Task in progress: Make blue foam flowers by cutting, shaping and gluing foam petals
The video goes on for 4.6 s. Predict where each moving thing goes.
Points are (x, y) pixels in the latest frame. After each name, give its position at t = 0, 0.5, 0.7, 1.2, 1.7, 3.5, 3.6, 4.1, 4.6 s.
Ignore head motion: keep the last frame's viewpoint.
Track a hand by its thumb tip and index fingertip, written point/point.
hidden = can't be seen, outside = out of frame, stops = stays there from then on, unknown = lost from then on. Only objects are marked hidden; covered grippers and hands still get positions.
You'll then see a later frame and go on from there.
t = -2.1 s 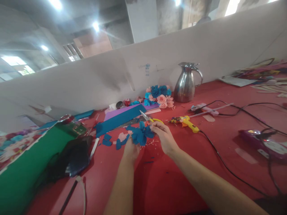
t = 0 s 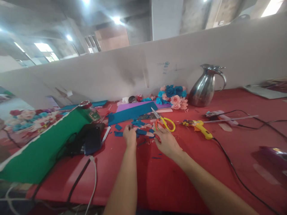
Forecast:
yellow hot glue gun: (200, 127) (200, 127) (200, 127) (200, 127) (200, 127) (198, 125) (199, 124) (209, 123) (193, 140)
blue foam petal: (141, 132) (141, 132) (134, 136) (159, 128) (152, 129) (169, 137) (167, 139) (165, 142) (166, 143)
left hand: (134, 124)/(131, 128) (125, 124)/(123, 127) (123, 124)/(123, 126) (146, 122)/(143, 122) (153, 123)/(150, 124) (165, 135)/(162, 136) (164, 137)/(160, 137) (161, 139)/(159, 139) (163, 141)/(159, 139)
right hand: (156, 138)/(153, 135) (150, 140)/(146, 137) (139, 141)/(135, 133) (160, 127)/(161, 128) (161, 130)/(160, 128) (201, 132)/(205, 130) (200, 133)/(206, 133) (205, 129)/(205, 128) (193, 145)/(192, 151)

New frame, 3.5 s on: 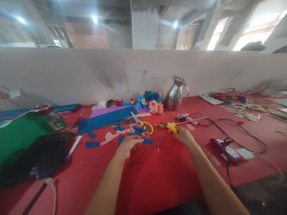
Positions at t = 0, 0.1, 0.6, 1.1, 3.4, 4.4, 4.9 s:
blue foam flower: (139, 130) (139, 130) (139, 130) (139, 130) (127, 131) (138, 135) (138, 135)
yellow hot glue gun: (172, 127) (172, 126) (179, 125) (168, 141) (175, 123) stops
blue foam petal: (148, 142) (146, 143) (145, 147) (145, 147) (141, 129) (137, 128) (144, 123)
left hand: (144, 140)/(141, 140) (143, 141)/(140, 142) (141, 144)/(138, 145) (142, 145)/(139, 145) (134, 131)/(132, 130) (138, 131)/(135, 131) (134, 128)/(132, 133)
right hand: (174, 133)/(177, 131) (174, 134)/(178, 133) (176, 130)/(176, 129) (167, 145)/(167, 152) (138, 131)/(137, 130) (138, 132)/(141, 133) (146, 125)/(147, 126)

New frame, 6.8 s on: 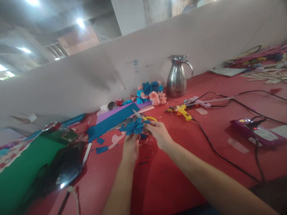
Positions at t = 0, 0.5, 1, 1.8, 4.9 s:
blue foam flower: (135, 127) (136, 128) (136, 128) (134, 127) (141, 128)
right hand: (142, 124)/(143, 126) (144, 124)/(142, 126) (144, 121)/(143, 126) (139, 130)/(138, 129) (140, 133)/(139, 133)

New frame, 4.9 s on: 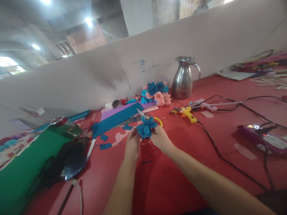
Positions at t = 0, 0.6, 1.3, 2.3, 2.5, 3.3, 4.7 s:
blue foam flower: (146, 127) (145, 127) (143, 128) (140, 130) (140, 130) (139, 130) (140, 133)
left hand: (144, 132)/(142, 131) (142, 131)/(141, 132) (141, 132)/(139, 132) (140, 131)/(137, 136) (138, 130)/(137, 136) stops
right hand: (145, 132)/(143, 131) (143, 133)/(141, 133) (141, 133)/(139, 132) (140, 134)/(142, 138) (139, 135)/(143, 139) (140, 136)/(144, 139) (138, 137)/(140, 138)

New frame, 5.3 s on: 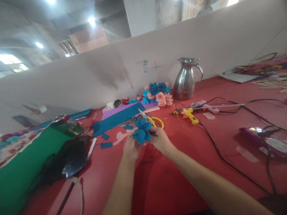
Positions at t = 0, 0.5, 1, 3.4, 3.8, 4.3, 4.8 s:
left hand: (140, 129)/(140, 134) (137, 129)/(139, 128) (137, 128)/(139, 130) (146, 132)/(143, 138) (145, 130)/(144, 131) (145, 130)/(146, 129) (145, 132)/(144, 137)
right hand: (142, 135)/(144, 138) (141, 136)/(145, 138) (141, 135)/(144, 138) (147, 136)/(143, 137) (147, 128)/(146, 128) (146, 127)/(142, 128) (147, 129)/(144, 129)

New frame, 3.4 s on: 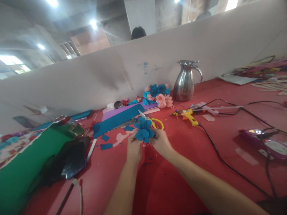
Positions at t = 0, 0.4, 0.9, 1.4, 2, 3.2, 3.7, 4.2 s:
left hand: (146, 133)/(143, 139) (145, 132)/(144, 133) (145, 131)/(146, 131) (145, 133)/(144, 138) (145, 130)/(146, 128) (145, 134)/(143, 140) unknown
right hand: (147, 137)/(143, 138) (147, 129)/(146, 129) (146, 129)/(143, 129) (147, 131)/(144, 130) (145, 131)/(146, 132) (152, 124)/(154, 131) (155, 121)/(153, 127) (147, 127)/(148, 130)

